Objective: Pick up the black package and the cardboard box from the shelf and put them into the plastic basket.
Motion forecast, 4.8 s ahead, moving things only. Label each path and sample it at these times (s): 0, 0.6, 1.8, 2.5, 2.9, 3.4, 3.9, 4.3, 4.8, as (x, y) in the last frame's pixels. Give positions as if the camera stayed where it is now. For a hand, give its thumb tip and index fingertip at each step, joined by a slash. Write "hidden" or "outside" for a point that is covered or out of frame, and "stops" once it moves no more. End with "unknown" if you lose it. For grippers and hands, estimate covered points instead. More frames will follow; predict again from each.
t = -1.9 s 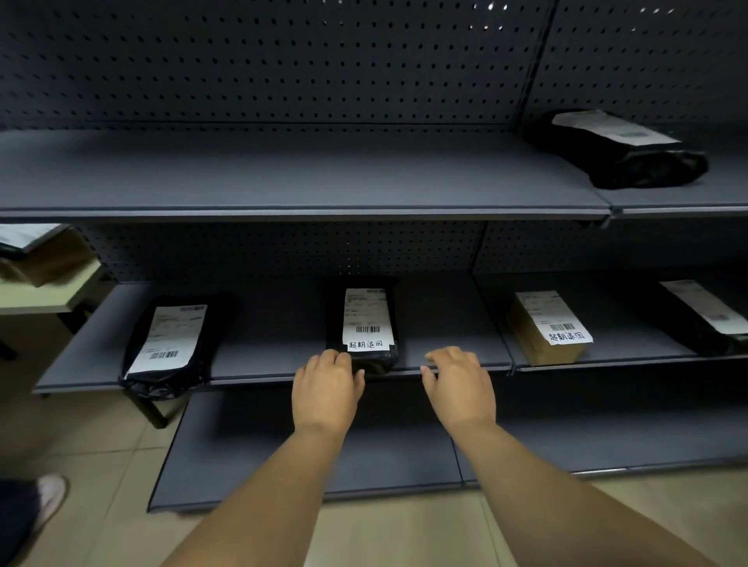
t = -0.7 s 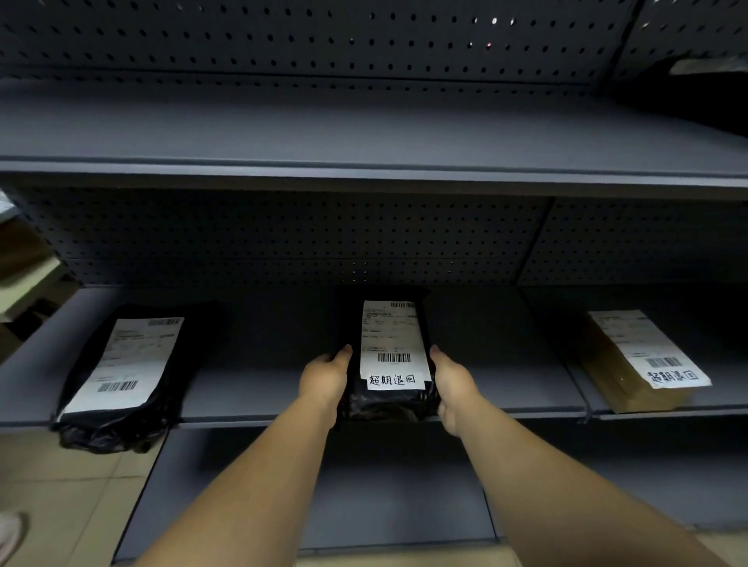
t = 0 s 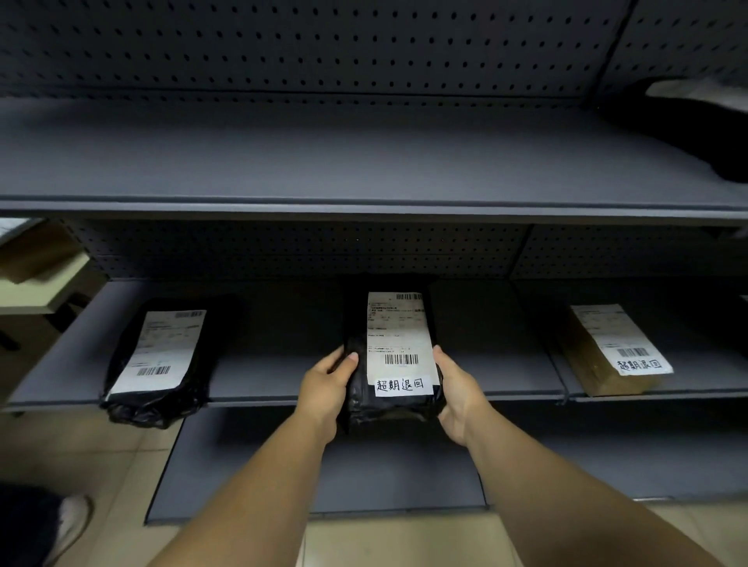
black package with handwritten label: (395, 351) (402, 378) (565, 377) outside outside outside hidden outside outside
left hand: (356, 355)/(350, 345) (356, 394)/(346, 369) (479, 358)/(488, 352) outside outside outside outside outside outside
right hand: (428, 348)/(410, 359) (439, 382)/(423, 386) (596, 383)/(573, 393) outside outside outside unknown

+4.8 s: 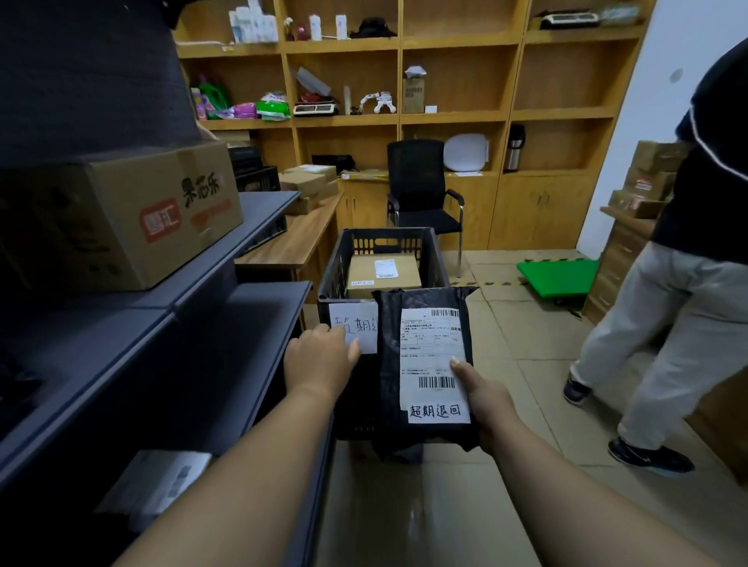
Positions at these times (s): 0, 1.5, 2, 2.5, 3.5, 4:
black package with handwritten label: (428, 369) (399, 240) (385, 248) (379, 259) stops
left hand: (352, 335)/(335, 342) (375, 233)/(377, 241) (366, 245)/(366, 249) (360, 256)/(359, 262) (364, 241)/(358, 244) (368, 235)/(360, 240)
right hand: (445, 362)/(441, 380) (409, 238)/(408, 250) (392, 246)/(391, 255) (385, 255)/(388, 268) (391, 240)/(396, 241) (396, 238)/(398, 237)

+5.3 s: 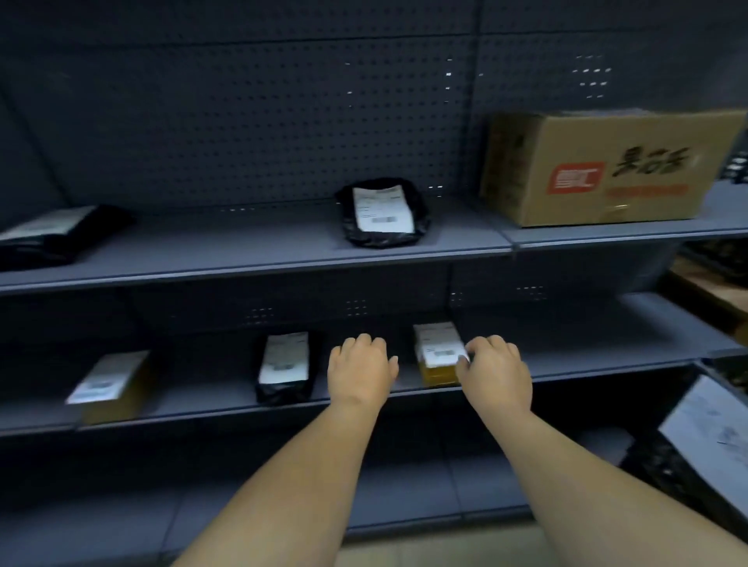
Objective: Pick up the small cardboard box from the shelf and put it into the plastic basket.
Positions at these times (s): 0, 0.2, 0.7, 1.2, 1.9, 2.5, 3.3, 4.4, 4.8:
small cardboard box with handwritten label: (115, 387) (115, 387) (115, 387) (115, 387) (115, 387) (115, 387) (123, 384) (98, 367) (101, 361)
left hand: (393, 350)/(377, 350) (305, 368)/(290, 368) (125, 419)/(111, 421) (9, 432)/outside (13, 371)/(2, 378) (31, 366)/(30, 369) (82, 375)/(98, 394) (66, 367)/(74, 371) (73, 360)/(81, 364)
right hand: (464, 349)/(468, 343) (385, 362)/(391, 358) (235, 399)/(248, 391) (137, 403)/(149, 393) (115, 363)/(128, 354) (113, 368)/(129, 362) (142, 380)/(151, 398) (110, 371)/(127, 380) (106, 371)/(115, 378)

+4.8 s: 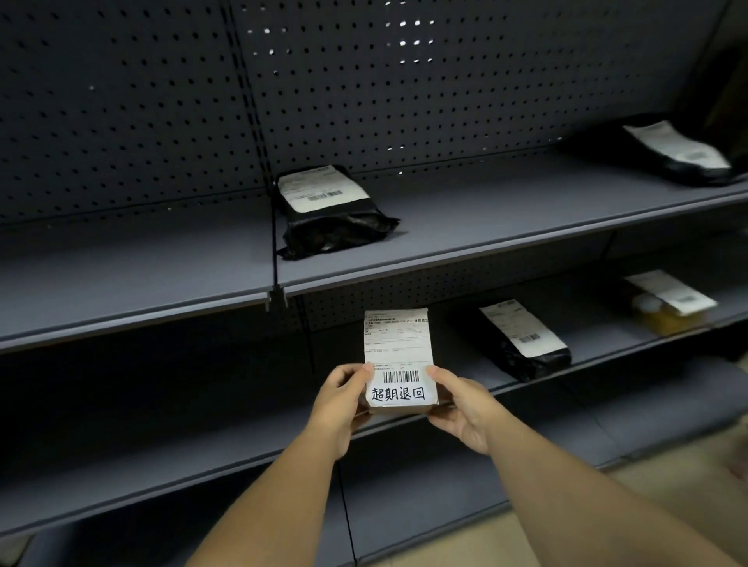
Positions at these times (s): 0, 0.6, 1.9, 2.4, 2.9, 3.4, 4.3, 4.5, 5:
small cardboard box with handwritten label: (400, 361) (618, 363) outside outside outside outside outside stops
left hand: (371, 365)/(373, 369) (541, 337)/(528, 337) outside outside outside outside outside outside outside
right hand: (424, 370)/(418, 379) (650, 378)/(630, 394) outside outside outside outside outside outside outside

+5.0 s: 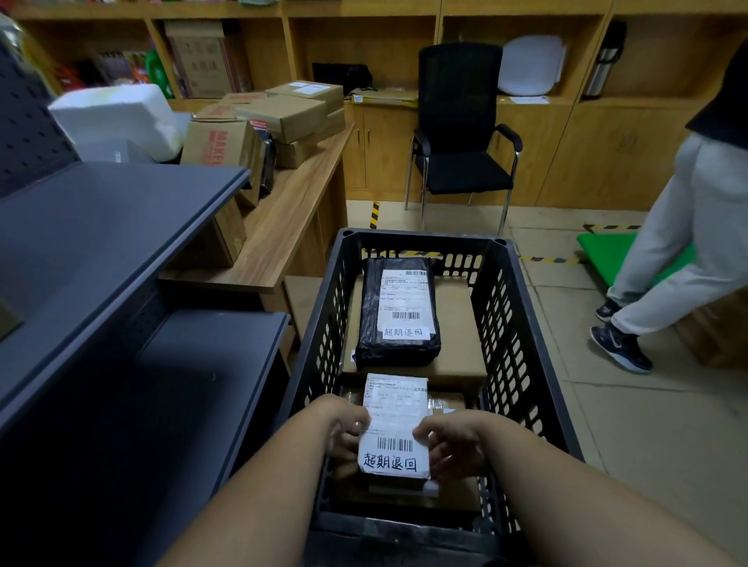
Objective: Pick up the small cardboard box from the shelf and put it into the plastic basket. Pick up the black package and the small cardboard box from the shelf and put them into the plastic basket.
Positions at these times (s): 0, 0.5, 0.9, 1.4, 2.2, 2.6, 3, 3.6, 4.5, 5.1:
left hand: (356, 430)/(366, 427) (347, 378)/(337, 390) (319, 427)/(300, 417) outside unknown
right hand: (413, 443)/(423, 454) (436, 386)/(444, 398) (405, 411)/(410, 399) outside unknown

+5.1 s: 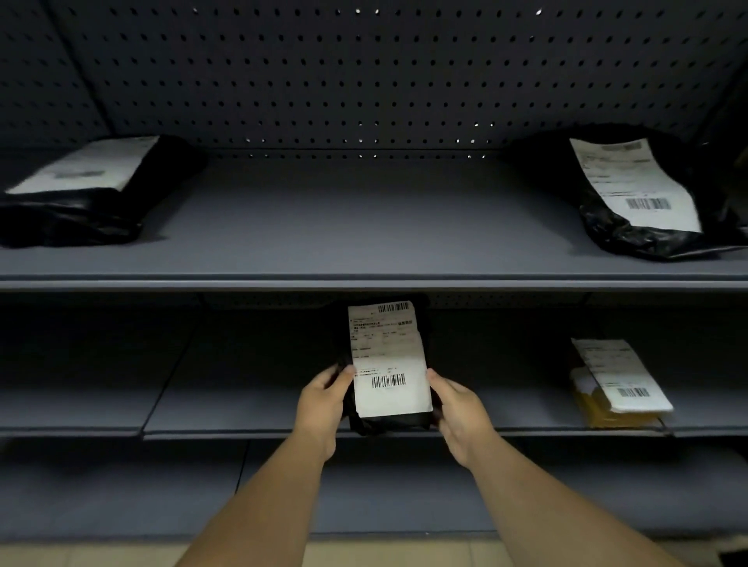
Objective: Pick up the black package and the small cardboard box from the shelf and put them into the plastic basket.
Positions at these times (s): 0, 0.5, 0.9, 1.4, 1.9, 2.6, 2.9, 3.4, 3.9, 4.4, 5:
black package with plain shipping label: (389, 366) (393, 386) (394, 394) (402, 376) (398, 377) stops
left hand: (352, 367)/(349, 362) (355, 392)/(354, 378) (357, 399)/(354, 383) (364, 371)/(363, 366) (369, 370)/(355, 370) (365, 373)/(350, 375) (363, 371)/(350, 373) (382, 362)/(374, 354) (516, 388)/(492, 381) (642, 409)/(610, 410) (614, 390)/(595, 398)
right hand: (422, 372)/(413, 376) (425, 404)/(422, 396) (426, 412)/(424, 403) (429, 385)/(427, 385) (418, 381)/(418, 383) (416, 388)/(417, 390) (414, 383)/(416, 387) (470, 374)/(478, 363) (588, 395)/(589, 376) (726, 407)/(716, 386) (700, 396)/(689, 391)

